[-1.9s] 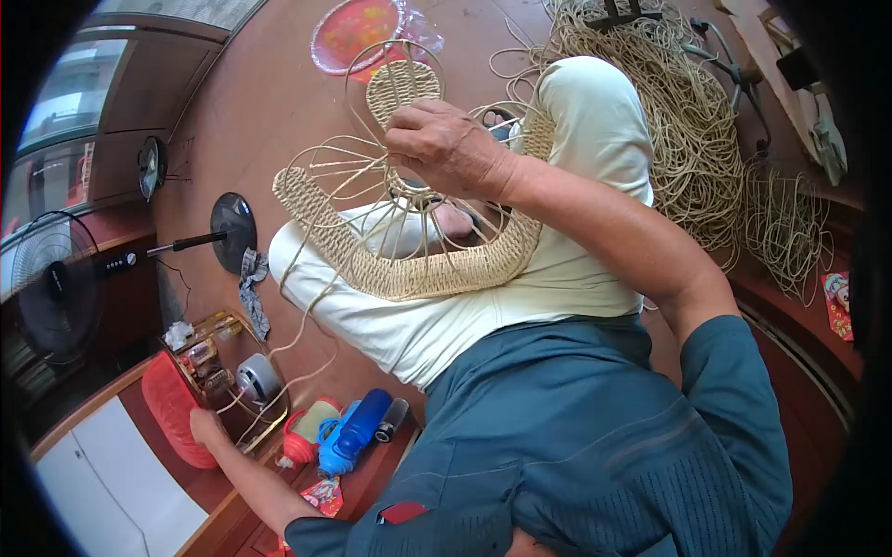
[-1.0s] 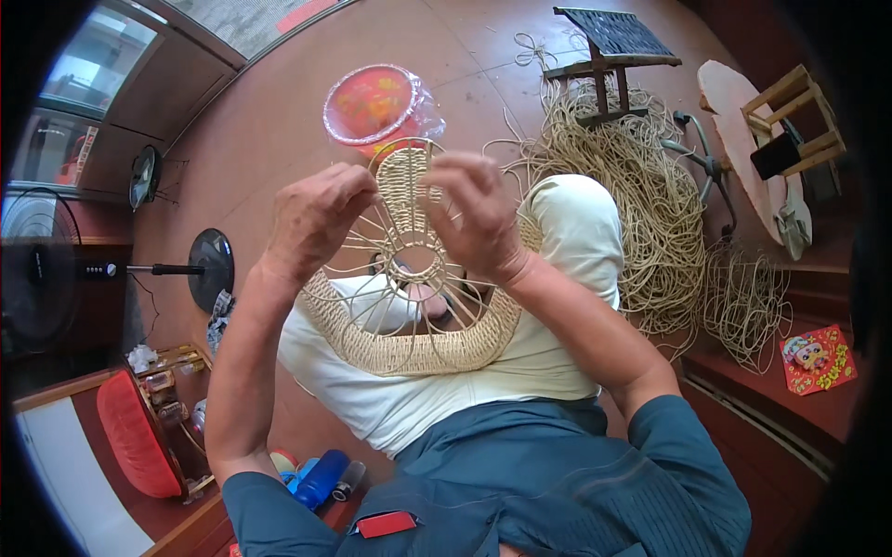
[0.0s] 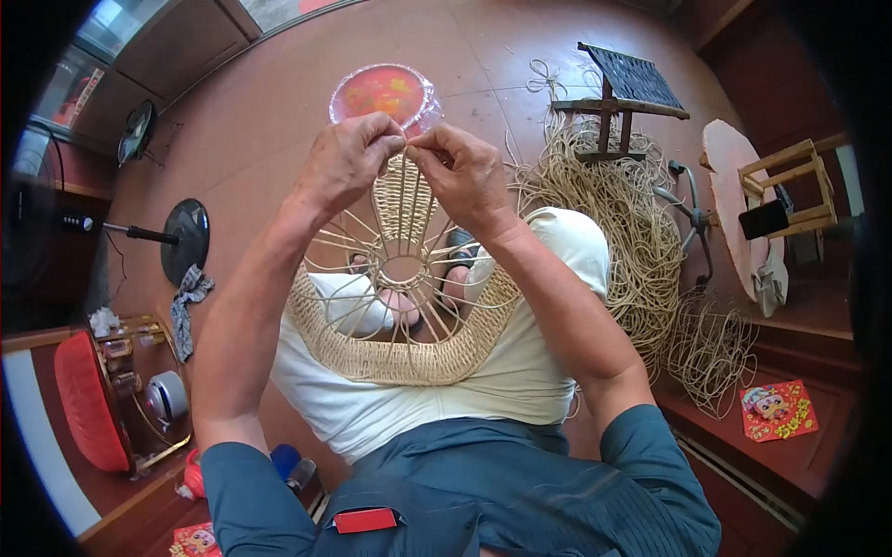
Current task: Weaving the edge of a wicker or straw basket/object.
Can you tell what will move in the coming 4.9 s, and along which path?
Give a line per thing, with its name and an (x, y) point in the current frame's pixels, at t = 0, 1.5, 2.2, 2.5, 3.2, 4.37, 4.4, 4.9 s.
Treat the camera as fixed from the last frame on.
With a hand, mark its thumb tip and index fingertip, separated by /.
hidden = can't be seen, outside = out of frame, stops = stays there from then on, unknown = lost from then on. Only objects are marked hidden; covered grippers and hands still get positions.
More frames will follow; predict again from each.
long straw weaving cord: (407, 141) (402, 136) (205, 236) (254, 346) (217, 375) (402, 161) (406, 161) (411, 133)
right hand: (414, 153)/(418, 147) (403, 152)/(406, 144) (399, 144)/(415, 145) (410, 149)/(413, 148) (397, 141)/(398, 141) (407, 145)/(398, 151) (410, 145)/(399, 151) (416, 142)/(403, 137)

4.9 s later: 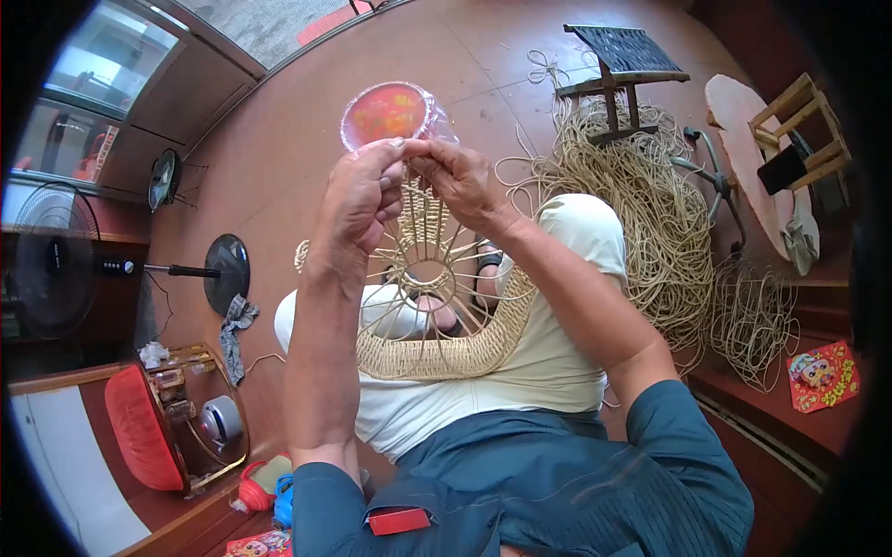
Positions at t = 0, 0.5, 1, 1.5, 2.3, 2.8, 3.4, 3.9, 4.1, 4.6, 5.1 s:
long straw weaving cord: (406, 148) (294, 247) (255, 276) (330, 207) (266, 313) (394, 160) (389, 190) (388, 225) (402, 242) (402, 266) (419, 290)
left hand: (393, 139)/(420, 147) (223, 341)/(222, 335) (151, 487)/(151, 494) (389, 326)/(379, 289) (169, 369)/(165, 377) (387, 166)/(382, 163) (409, 180)/(410, 188) (409, 233)/(410, 247) (411, 251)/(413, 260) (406, 273)/(404, 281) (363, 210)/(352, 213)
right hand: (412, 155)/(401, 152) (405, 153)/(405, 152) (399, 152)/(398, 156) (411, 147)/(415, 151) (397, 150)/(399, 155) (406, 157)/(409, 161) (417, 164)/(409, 161) (442, 223)/(435, 207) (435, 298)/(427, 268) (414, 265)/(413, 264) (432, 296)/(426, 317)

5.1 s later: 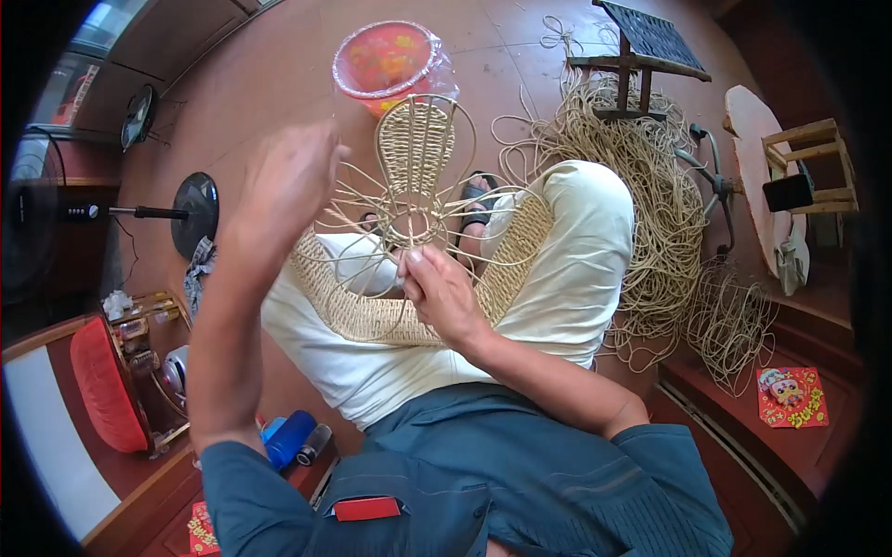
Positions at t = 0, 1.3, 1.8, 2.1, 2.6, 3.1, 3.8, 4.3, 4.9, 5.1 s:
partly woven wicker basket frame: (415, 227) (399, 243) (367, 261) (382, 253) (402, 246) (411, 242) (421, 250) (419, 247) (397, 245) (397, 245)
long straw weaving cord: (400, 244) (235, 291) (284, 301) (304, 305) (329, 310) (374, 163) (389, 183) (384, 178) (281, 280) (238, 294)
left hand: (345, 149)/(332, 153) (78, 416)/(120, 422) unknown
right hand: (414, 252)/(405, 275) (404, 212)/(404, 193) (371, 210)/(367, 195) (379, 205)/(379, 191) (406, 205)/(399, 196) (415, 209)/(404, 199) (423, 208)/(408, 201) (420, 212)/(410, 200) (396, 217)/(407, 192) (388, 224)/(401, 202)

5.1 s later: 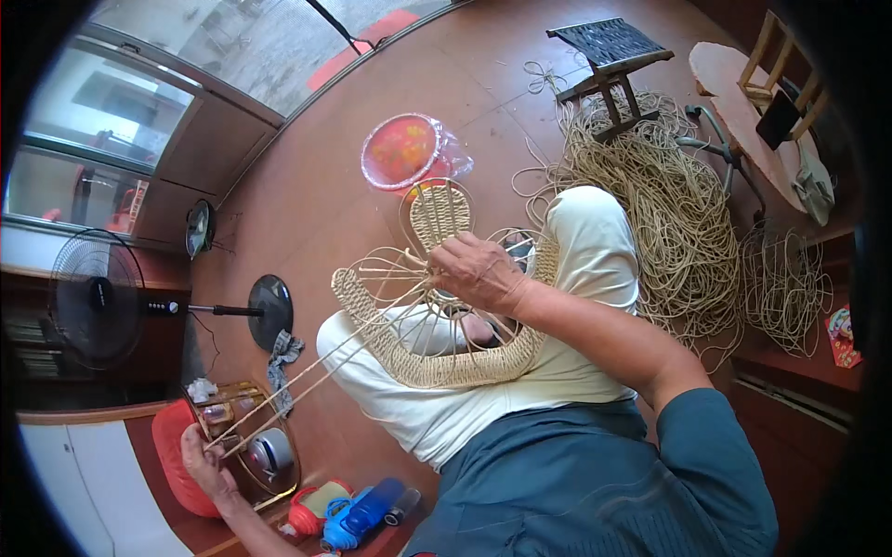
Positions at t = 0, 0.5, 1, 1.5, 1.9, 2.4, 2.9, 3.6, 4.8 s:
long straw weaving cord: (318, 362) (290, 378) (423, 318) (267, 330) (423, 269) (430, 274) (431, 279) (411, 331) (325, 380)
left hand: (186, 428)/(192, 422) (120, 497)/(130, 503) (413, 354)/(404, 338) (282, 379)/(273, 369) (424, 280)/(404, 255) (446, 276)/(435, 257) (432, 286)/(427, 283) (394, 387)/(400, 390) (135, 412)/(134, 404)
right hand: (433, 284)/(439, 264) (430, 276)/(437, 250) (432, 266)/(437, 252) (438, 267)/(440, 260) (447, 267)/(436, 261) (455, 268)/(439, 262) (448, 268)/(439, 262) (438, 279)/(437, 255) (427, 267)/(438, 257)

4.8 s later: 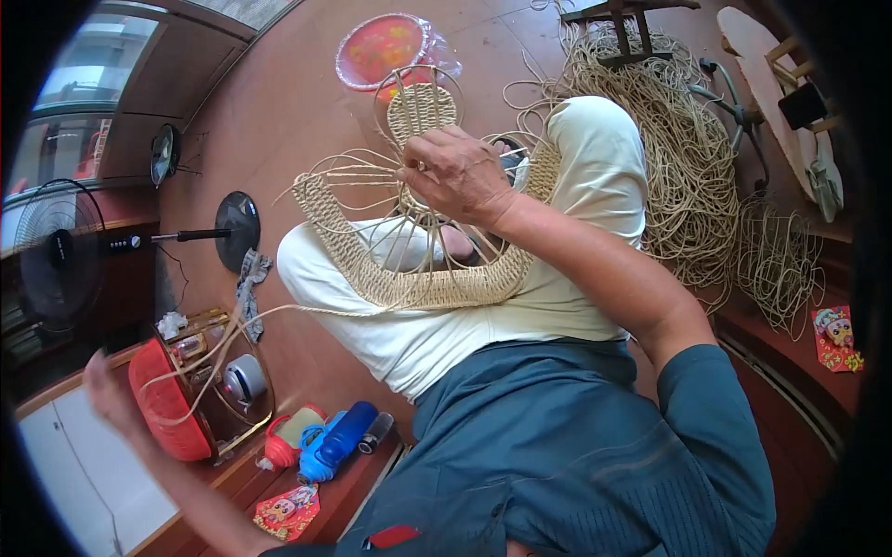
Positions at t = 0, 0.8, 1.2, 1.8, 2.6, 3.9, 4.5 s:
partly woven wicker basket frame: (421, 212) (394, 217) (401, 217) (419, 216) (428, 203) (438, 81) (406, 174)
long straw weaving cord: (286, 308) (342, 190) (355, 170) (388, 192) (399, 186) (308, 192) (314, 243)
left hand: (97, 379)/(95, 370) (315, 221)/(305, 202) (340, 159)/(348, 147) (375, 194)/(371, 194) (408, 202)/(401, 210) (197, 341)/(212, 343) (119, 391)/(110, 381)
right hand: (401, 174)/(414, 164) (382, 175)/(394, 162) (372, 174)/(387, 163) (398, 174)/(407, 161) (427, 174)/(404, 145) (445, 82)/(451, 70) (399, 162)/(405, 150)

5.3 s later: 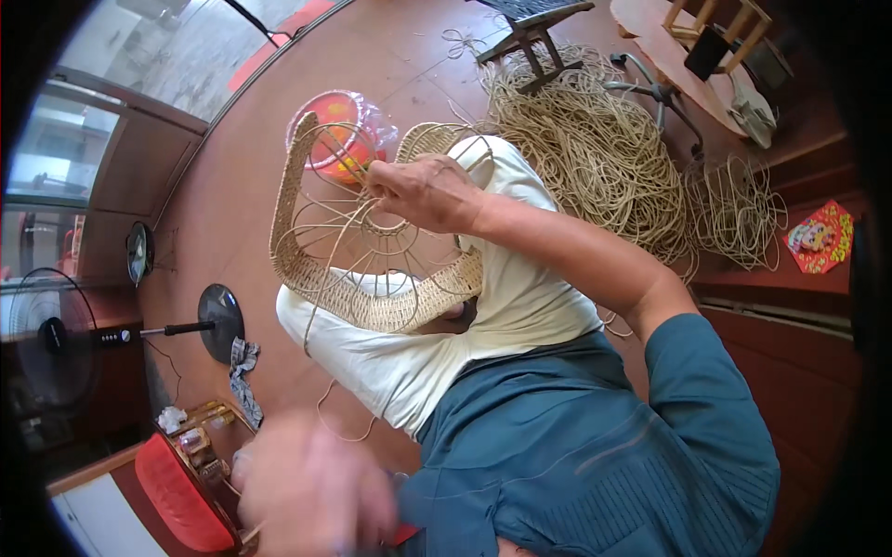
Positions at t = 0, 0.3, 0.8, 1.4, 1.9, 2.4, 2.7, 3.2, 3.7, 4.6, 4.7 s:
long straw weaving cord: (318, 299) (325, 274) (324, 288) (378, 247) (285, 339) (286, 370) (323, 243) (332, 238) (317, 252) (316, 329) (307, 350)
left hand: (363, 516)/(320, 481) (380, 258)/(379, 241) (400, 248)/(354, 213) (392, 264)/(383, 241) (187, 447)/(197, 449) (159, 422)/(152, 419) (384, 280)/(375, 263) (333, 324)/(328, 305) (404, 252)/(357, 209) (263, 443)/(247, 427) (251, 493)/(238, 488)
right hand: (372, 205)/(372, 196) (379, 212)/(383, 201) (394, 202)/(390, 196) (389, 208)/(383, 195) (386, 213)/(395, 205) (383, 198)/(388, 192) (378, 197)/(377, 191) (383, 202)/(387, 192) (400, 203)/(391, 196) (383, 208)/(390, 196) (382, 207)/(391, 196)

